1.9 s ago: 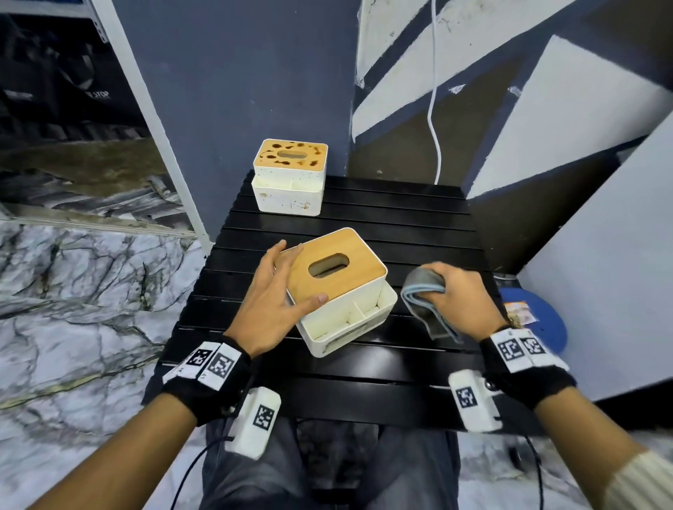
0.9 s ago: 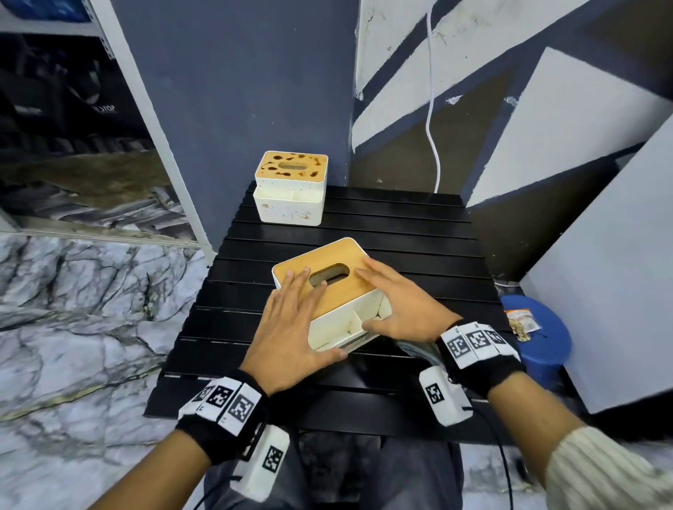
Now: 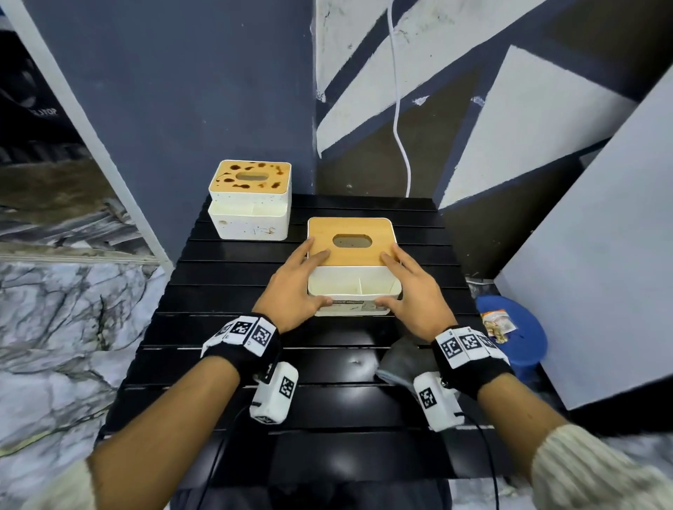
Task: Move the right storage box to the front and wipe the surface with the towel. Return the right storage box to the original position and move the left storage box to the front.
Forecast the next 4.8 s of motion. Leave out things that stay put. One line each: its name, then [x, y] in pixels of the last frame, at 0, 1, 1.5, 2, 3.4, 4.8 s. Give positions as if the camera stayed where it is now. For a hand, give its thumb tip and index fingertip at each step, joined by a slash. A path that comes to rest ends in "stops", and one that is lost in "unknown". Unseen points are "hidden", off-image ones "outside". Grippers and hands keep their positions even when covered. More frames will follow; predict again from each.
white tissue box with plain wooden lid and label: [352, 266] [398, 215] [399, 205] stops
white speckled tissue box with wooden lid: [250, 200] [250, 200] [250, 200] [250, 200] [252, 200] [303, 287]
left hand: [330, 302]/[325, 250] [376, 239]/[378, 208] [372, 229]/[379, 199] [375, 225]/[380, 194] [230, 219]/[221, 183] [272, 325]/[271, 283]
right hand: [378, 301]/[385, 253] [429, 236]/[425, 205] [428, 226]/[423, 196] [427, 224]/[424, 195] [273, 220]/[277, 184] [333, 324]/[335, 280]

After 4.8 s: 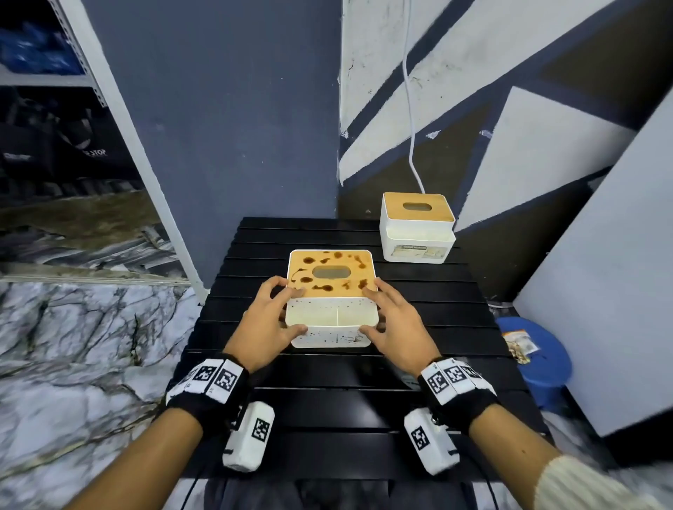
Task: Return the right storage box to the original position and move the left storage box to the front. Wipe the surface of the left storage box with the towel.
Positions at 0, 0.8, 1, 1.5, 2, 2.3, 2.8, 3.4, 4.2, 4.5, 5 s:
white speckled tissue box with wooden lid: [331, 298] [348, 334] stops
grey folded towel: [447, 370] [447, 370] [447, 370] [418, 373] [430, 364] [424, 318] [381, 320] [378, 319] [374, 302] [374, 295] [373, 303]
left hand: [305, 330]/[304, 292] [317, 373]/[318, 329] [316, 374]/[317, 331] [316, 374]/[316, 331] [317, 366]/[313, 323] [313, 312]/[297, 279] [330, 299]/[320, 286] [333, 294]/[309, 276] stops
right hand: [360, 330]/[361, 290] [382, 376]/[383, 330] [391, 373]/[401, 317] [411, 384]/[411, 343] [428, 370]/[418, 340] [413, 313]/[419, 286] [380, 331]/[379, 293] [380, 329]/[371, 299] [378, 311]/[371, 281] [377, 302]/[370, 275] [376, 311]/[369, 283]

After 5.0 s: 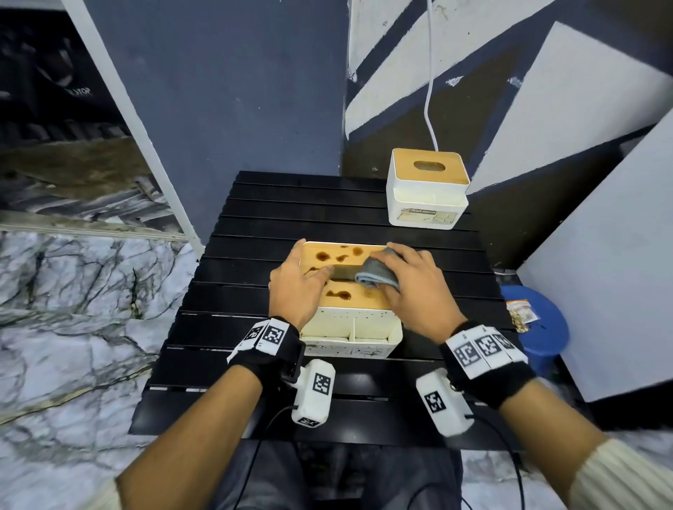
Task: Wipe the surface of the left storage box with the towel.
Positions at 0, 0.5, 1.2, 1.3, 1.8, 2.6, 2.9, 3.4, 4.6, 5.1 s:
white speckled tissue box with wooden lid: [350, 299] [345, 303] [336, 309] [339, 305] [344, 300] [345, 301] [349, 302] [352, 302] [350, 304] [338, 302]
grey folded towel: [376, 272] [384, 268] [375, 292] [375, 299] [364, 287] [373, 302] [367, 275] [364, 261] stops
left hand: [329, 263]/[309, 242] [330, 264]/[319, 235] [329, 277]/[277, 258] [333, 273]/[282, 250] [338, 272]/[303, 241] [338, 271]/[307, 240] [338, 272]/[308, 240] [341, 273]/[310, 240] [342, 274]/[313, 237] [348, 295]/[301, 267]
right hand: [379, 281]/[373, 250] [386, 276]/[369, 250] [381, 306]/[373, 269] [380, 313]/[369, 276] [373, 296]/[361, 263] [378, 316]/[369, 277] [376, 283]/[365, 251] [373, 267]/[365, 238] [368, 261]/[361, 233] [368, 264]/[370, 238]

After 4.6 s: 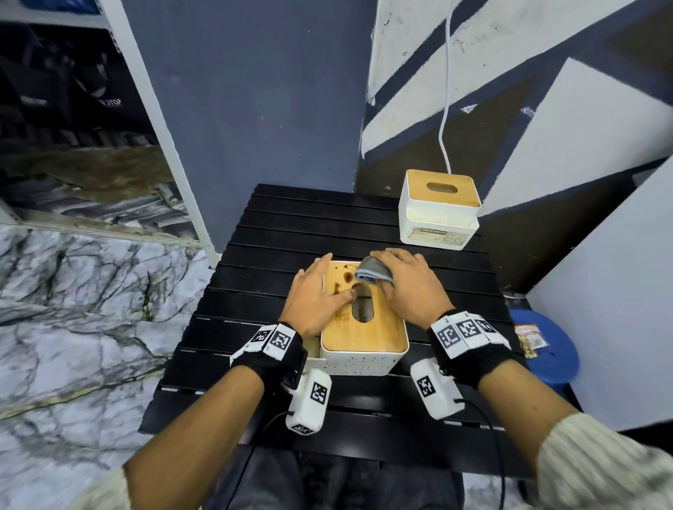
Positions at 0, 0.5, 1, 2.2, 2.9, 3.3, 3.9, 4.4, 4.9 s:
white speckled tissue box with wooden lid: [360, 318] [348, 315] [354, 315] [349, 307] [352, 308] [352, 309] [352, 309] [351, 308] [350, 314]
grey folded towel: [373, 270] [374, 273] [392, 303] [376, 298] [378, 309] [378, 297] [378, 299] [378, 284] [386, 302]
left hand: [353, 288]/[327, 251] [358, 309]/[314, 279] [343, 301]/[341, 270] [331, 284]/[313, 255] [332, 286]/[314, 257] [333, 286]/[314, 257] [333, 285]/[314, 257] [331, 283]/[317, 254] [327, 266]/[314, 234]
right hand: [379, 277]/[373, 250] [379, 280]/[382, 254] [399, 314]/[379, 282] [380, 310]/[377, 274] [387, 323]/[379, 285] [388, 310]/[379, 276] [386, 313]/[379, 277] [384, 295]/[371, 264] [391, 314]/[378, 279]

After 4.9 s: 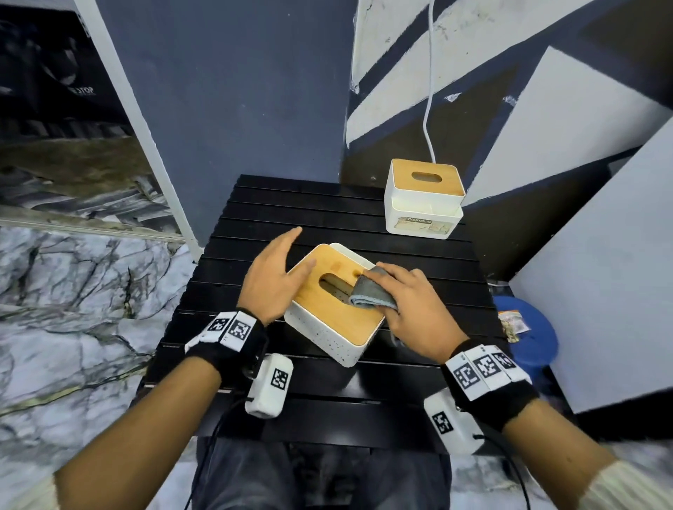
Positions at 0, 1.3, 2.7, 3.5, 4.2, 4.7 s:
white speckled tissue box with wooden lid: [336, 304] [346, 305] [348, 306] [355, 307] [339, 301] [337, 287]
grey folded towel: [372, 291] [360, 306] [365, 303] [371, 251] [390, 252] [402, 271]
left hand: [313, 256]/[299, 224] [333, 270]/[313, 243] [334, 271]/[318, 243] [370, 279]/[358, 257] [368, 264]/[349, 238] [355, 247]/[348, 220]
right hand: [377, 303]/[364, 268] [368, 320]/[357, 281] [376, 316]/[360, 279] [372, 255]/[363, 243] [383, 253]/[377, 240] [393, 276]/[385, 249]

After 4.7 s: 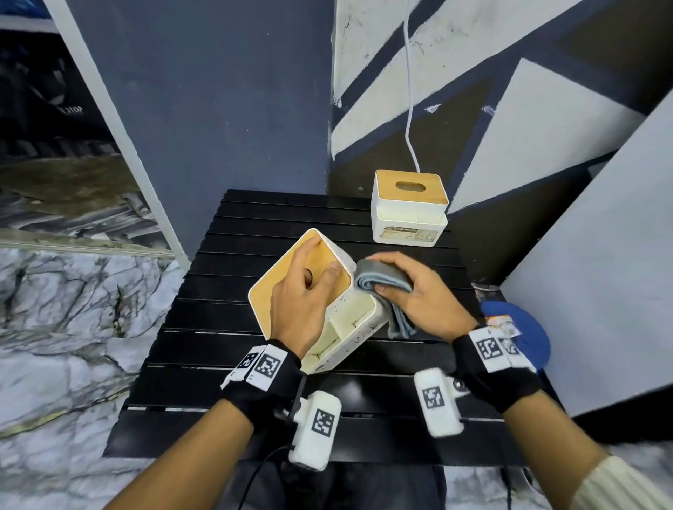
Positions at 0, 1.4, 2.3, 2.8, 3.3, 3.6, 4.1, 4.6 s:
grey folded towel: [384, 282] [346, 320] [339, 301] [336, 292] [334, 285] [325, 279] [331, 269] [322, 273]
left hand: [335, 260]/[328, 233] [294, 263]/[297, 238] [299, 263]/[304, 238] [300, 255]/[307, 237] [305, 254]/[308, 236] [305, 251]/[312, 236] [310, 247]/[314, 235] [303, 247]/[307, 238]
right hand: [375, 287]/[366, 261] [345, 327]/[339, 289] [334, 300]/[331, 276] [331, 292]/[327, 269] [327, 285]/[324, 262] [319, 279]/[316, 255] [325, 267]/[323, 247] [317, 272]/[315, 249]

